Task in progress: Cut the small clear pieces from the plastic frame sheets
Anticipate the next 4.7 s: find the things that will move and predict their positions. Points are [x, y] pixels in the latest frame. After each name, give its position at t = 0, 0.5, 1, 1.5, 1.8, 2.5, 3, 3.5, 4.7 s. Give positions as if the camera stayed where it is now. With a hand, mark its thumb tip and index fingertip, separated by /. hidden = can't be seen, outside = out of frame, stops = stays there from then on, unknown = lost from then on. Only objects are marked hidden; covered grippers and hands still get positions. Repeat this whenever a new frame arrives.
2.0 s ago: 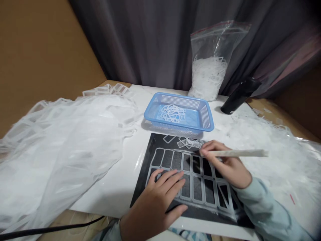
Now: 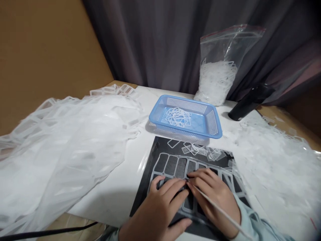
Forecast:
white craft knife: [221, 210] [221, 209] [287, 169] [237, 176] [224, 179] [212, 233] [289, 211] [286, 179] [237, 210]
translucent plastic frame sheet: [193, 185] [193, 186] [198, 189] [197, 191] [196, 192] [195, 192] [197, 193] [200, 193] [194, 193]
left hand: [189, 218]/[191, 194] [187, 216]/[190, 194] [183, 215]/[190, 195] [187, 219]/[193, 191] [190, 227]/[194, 190] [193, 221]/[193, 192] [192, 219]/[193, 192] stops
right hand: [192, 184]/[188, 186] [202, 174]/[198, 174] [238, 148]/[234, 152] [207, 177]/[208, 184] [199, 182]/[202, 189] [197, 201]/[193, 198] [236, 175]/[231, 170] [254, 168]/[251, 171] [205, 195]/[203, 199]

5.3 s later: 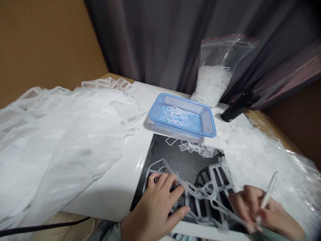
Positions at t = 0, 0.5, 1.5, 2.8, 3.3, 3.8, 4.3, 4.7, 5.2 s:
white craft knife: [267, 195] [277, 171] [225, 226] [226, 177] [239, 212] [221, 229] [249, 189] [236, 197] [276, 175]
translucent plastic frame sheet: [195, 192] [193, 188] [189, 188] [187, 189] [187, 190] [188, 190] [190, 191] stops
left hand: [189, 208]/[187, 186] [191, 211]/[186, 190] [205, 223]/[201, 198] [203, 219]/[202, 197] [201, 220]/[200, 199] [201, 218]/[198, 200] [201, 219]/[201, 200] [200, 218]/[199, 203] [202, 220]/[201, 200]
right hand: [253, 203]/[250, 214] [240, 163]/[237, 166] [205, 199]/[199, 197] [208, 182]/[210, 191] [205, 196]/[201, 196] [204, 201]/[197, 196] [218, 188]/[215, 197] [219, 213]/[217, 217] [273, 173]/[265, 178]

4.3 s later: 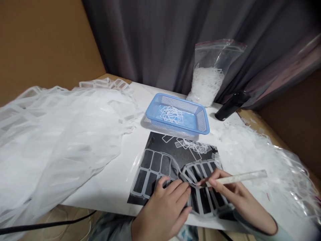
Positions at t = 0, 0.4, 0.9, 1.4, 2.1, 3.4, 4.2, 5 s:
white craft knife: [236, 178] [225, 186] [259, 165] [249, 151] [234, 191] [209, 221] [277, 177] [222, 150]
translucent plastic frame sheet: [184, 183] [185, 184] [186, 184] [184, 183] [181, 183] [181, 182] [182, 180] [181, 177]
left hand: [194, 208]/[194, 192] [193, 208]/[192, 195] [194, 209]/[194, 191] [194, 208]/[194, 190] [185, 197]/[187, 188] [180, 196]/[184, 185] [179, 188]/[183, 176] [226, 225]/[217, 209]
right hand: [209, 179]/[206, 188] [209, 201]/[208, 205] [256, 163]/[250, 168] [255, 146]/[251, 152] [204, 185]/[200, 186] [194, 194]/[187, 190] [242, 147]/[241, 140] [204, 147]/[201, 151]

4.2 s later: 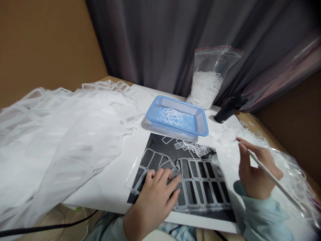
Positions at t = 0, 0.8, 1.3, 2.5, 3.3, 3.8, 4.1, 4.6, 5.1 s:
white craft knife: [272, 177] [220, 151] [228, 148] [162, 161] [161, 163] [181, 165] [208, 139] [165, 159] [164, 163]
translucent plastic frame sheet: [181, 181] [180, 177] [180, 177] [181, 172] [184, 178] [179, 176] [183, 177] [185, 180] [184, 180]
left hand: [178, 188]/[182, 176] [223, 224]/[215, 209] [150, 152]/[146, 151] [153, 193]/[154, 181] [152, 197]/[157, 186] [153, 196]/[157, 183] [156, 198]/[156, 180] [158, 200]/[155, 182] [157, 200]/[158, 177]
right hand: [239, 148]/[238, 141] [203, 148]/[200, 152] [216, 139]/[212, 145] [142, 169]/[144, 170] [142, 170]/[142, 172] [158, 148]/[153, 148] [184, 125]/[182, 122] [147, 169]/[150, 174] [147, 173]/[148, 175]

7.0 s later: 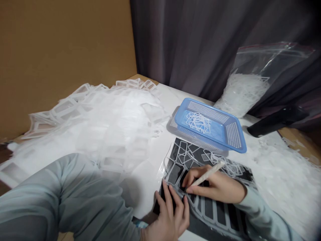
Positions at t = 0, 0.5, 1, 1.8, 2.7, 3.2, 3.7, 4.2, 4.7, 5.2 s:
white craft knife: [205, 176] [197, 226] [269, 198] [215, 188] [213, 186] [222, 190] [239, 228] [285, 201] [235, 209] [273, 212]
translucent plastic frame sheet: [212, 198] [211, 191] [211, 193] [210, 199] [212, 200] [212, 199] [213, 196] [213, 195] [212, 195] [212, 191]
left hand: [182, 221]/[186, 198] [184, 221]/[186, 202] [183, 219]/[187, 198] [187, 219]/[191, 215] [187, 220]/[193, 209] [185, 226]/[194, 204] stops
right hand: [189, 191]/[189, 191] [186, 203]/[184, 203] [232, 162]/[226, 159] [197, 207]/[201, 209] [197, 204]/[199, 204] [202, 202]/[201, 206] [206, 202]/[199, 198] [233, 183]/[231, 182] [205, 212]/[200, 207] [226, 178]/[221, 175]

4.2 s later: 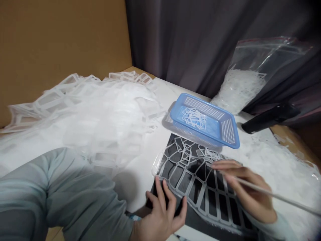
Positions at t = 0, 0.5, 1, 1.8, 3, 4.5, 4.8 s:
white craft knife: [271, 194] [224, 202] [259, 204] [227, 202] [214, 231] [219, 225] [219, 227]
right hand: [224, 177]/[222, 176] [196, 205]/[192, 200] [218, 172]/[213, 170] [198, 200]/[200, 209] [194, 205]/[189, 202] [196, 203]/[189, 201] [194, 201]/[189, 202]

